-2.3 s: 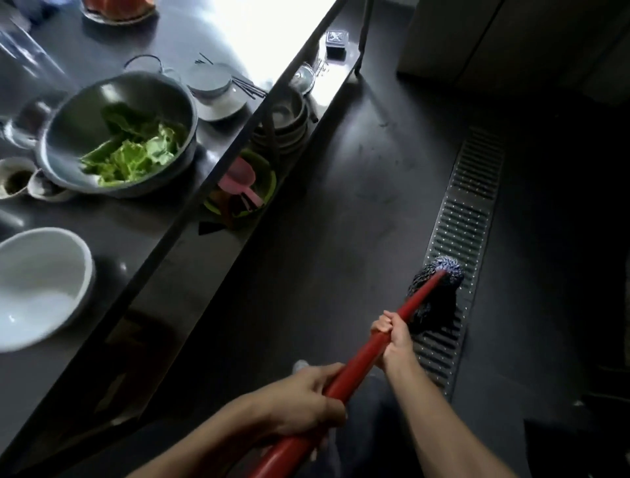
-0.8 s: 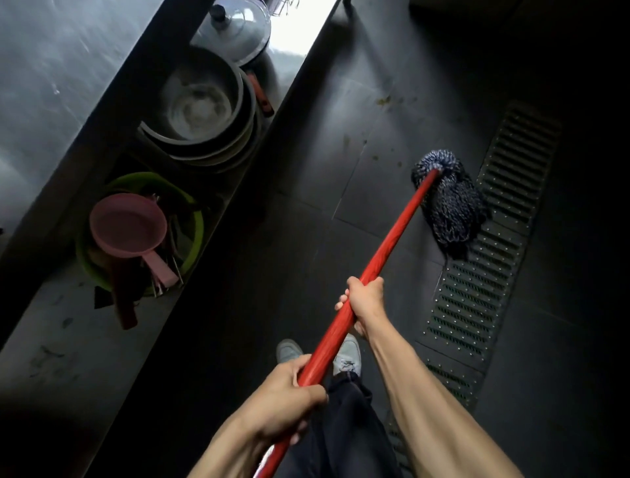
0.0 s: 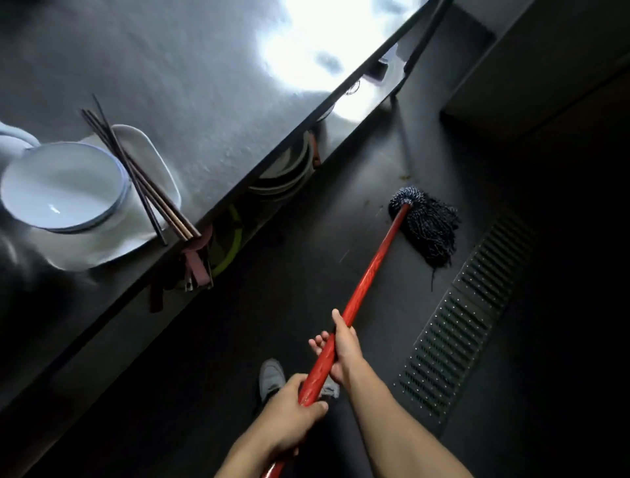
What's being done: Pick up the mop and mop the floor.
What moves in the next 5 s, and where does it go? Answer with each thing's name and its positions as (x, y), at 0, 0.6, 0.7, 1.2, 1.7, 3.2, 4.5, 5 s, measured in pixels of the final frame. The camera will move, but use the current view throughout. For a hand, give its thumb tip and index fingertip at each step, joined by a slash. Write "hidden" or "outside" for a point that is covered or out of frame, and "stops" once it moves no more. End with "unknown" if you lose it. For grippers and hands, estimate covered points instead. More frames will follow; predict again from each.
red-handled string mop: (366, 282) (421, 203) (424, 194) (432, 193) (484, 208) (352, 265) outside outside
left hand: (327, 403)/(321, 384) (416, 276)/(419, 267) (425, 272)/(427, 262) (444, 276)/(432, 270) (473, 310)/(473, 296) (335, 416)/(330, 399) outside outside
right hand: (330, 313)/(331, 323) (394, 236)/(401, 232) (396, 231)/(403, 228) (400, 216)/(396, 223) (439, 237)/(447, 239) (316, 301)/(319, 299) outside outside

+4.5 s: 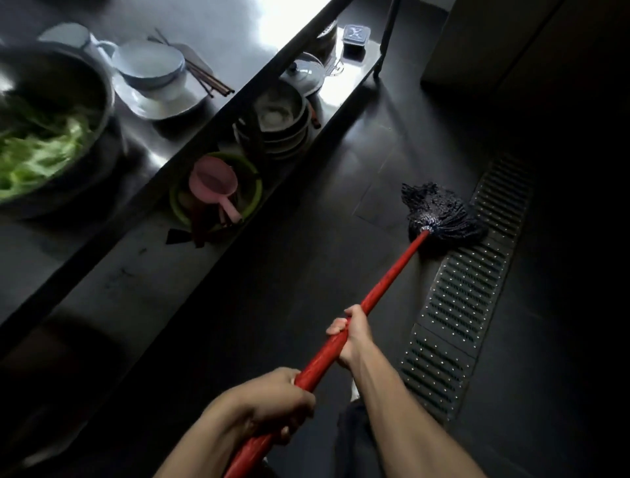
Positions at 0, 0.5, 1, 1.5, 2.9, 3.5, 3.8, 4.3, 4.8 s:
red-handled string mop: (382, 287) (275, 269) (234, 347) (320, 448) outside outside outside outside outside
left hand: (311, 410)/(313, 395) (251, 407)/(250, 397) outside outside outside outside outside outside outside
right hand: (339, 312)/(348, 319) (259, 302)/(268, 305) (218, 390)/(221, 388) (287, 462)/(295, 474) outside outside outside outside outside

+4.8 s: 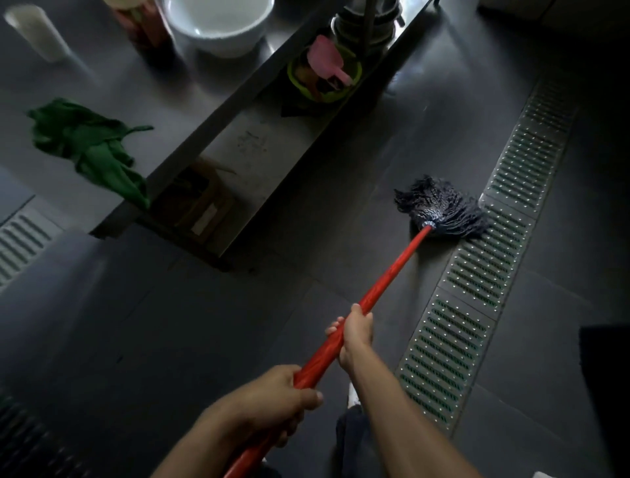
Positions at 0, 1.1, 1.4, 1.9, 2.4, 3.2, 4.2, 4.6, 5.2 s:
red-handled string mop: (383, 283) (150, 416) (217, 462) outside outside (77, 471) outside (185, 456) (167, 359)
left hand: (321, 396)/(315, 389) outside outside outside outside outside outside outside outside/(10, 413)
right hand: (351, 309)/(352, 307) (137, 442)/(143, 436) outside outside outside outside outside (165, 465)/(186, 456) (144, 357)/(146, 360)

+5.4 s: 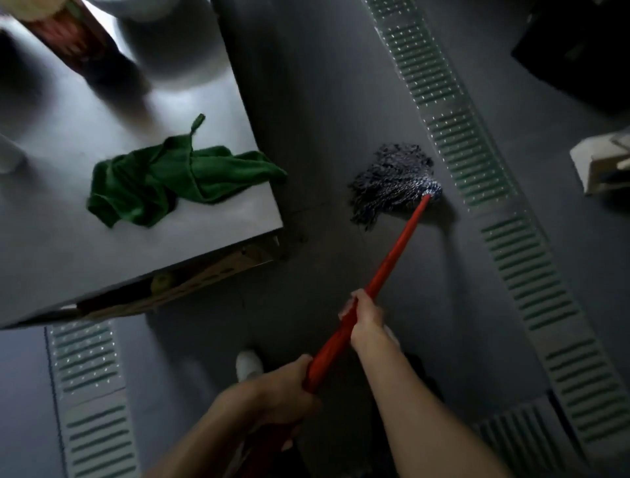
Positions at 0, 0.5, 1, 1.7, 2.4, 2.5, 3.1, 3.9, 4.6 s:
red-handled string mop: (385, 268) (255, 337) (164, 372) outside outside (2, 465) outside outside outside
left hand: (320, 404)/(326, 371) (104, 463)/(126, 436) outside outside outside outside outside outside outside
right hand: (348, 295)/(350, 298) (226, 352)/(219, 358) (142, 376)/(156, 371) outside (30, 447)/(16, 461) (5, 439)/(0, 449) outside outside outside

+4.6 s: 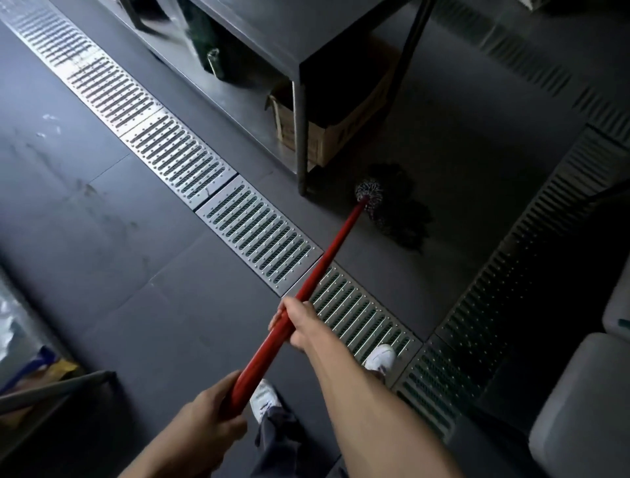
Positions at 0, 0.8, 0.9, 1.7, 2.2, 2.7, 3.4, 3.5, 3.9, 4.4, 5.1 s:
red-handled string mop: (317, 274) (353, 341) (367, 347) (153, 386) outside outside outside outside outside outside outside
left hand: (240, 428)/(259, 375) outside/(268, 457) outside/(281, 464) outside outside outside outside outside outside outside outside
right hand: (279, 313)/(282, 308) (302, 377)/(305, 377) (313, 385)/(316, 386) (133, 427)/(131, 427) outside outside/(0, 414) outside/(4, 190) outside outside outside outside

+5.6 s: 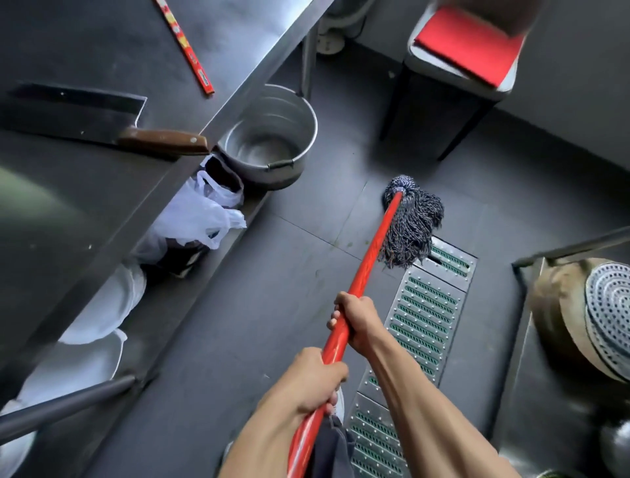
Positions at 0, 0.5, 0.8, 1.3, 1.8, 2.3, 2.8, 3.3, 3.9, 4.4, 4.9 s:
red-handled string mop: (367, 266) (301, 265) (264, 347) (330, 430) outside outside outside outside outside outside outside
left hand: (340, 377)/(338, 374) (303, 394)/(299, 394) outside outside outside outside outside outside outside unknown
right hand: (335, 308)/(338, 304) (278, 320)/(281, 309) (234, 401)/(237, 395) (288, 468)/(296, 465) outside outside outside outside outside outside outside

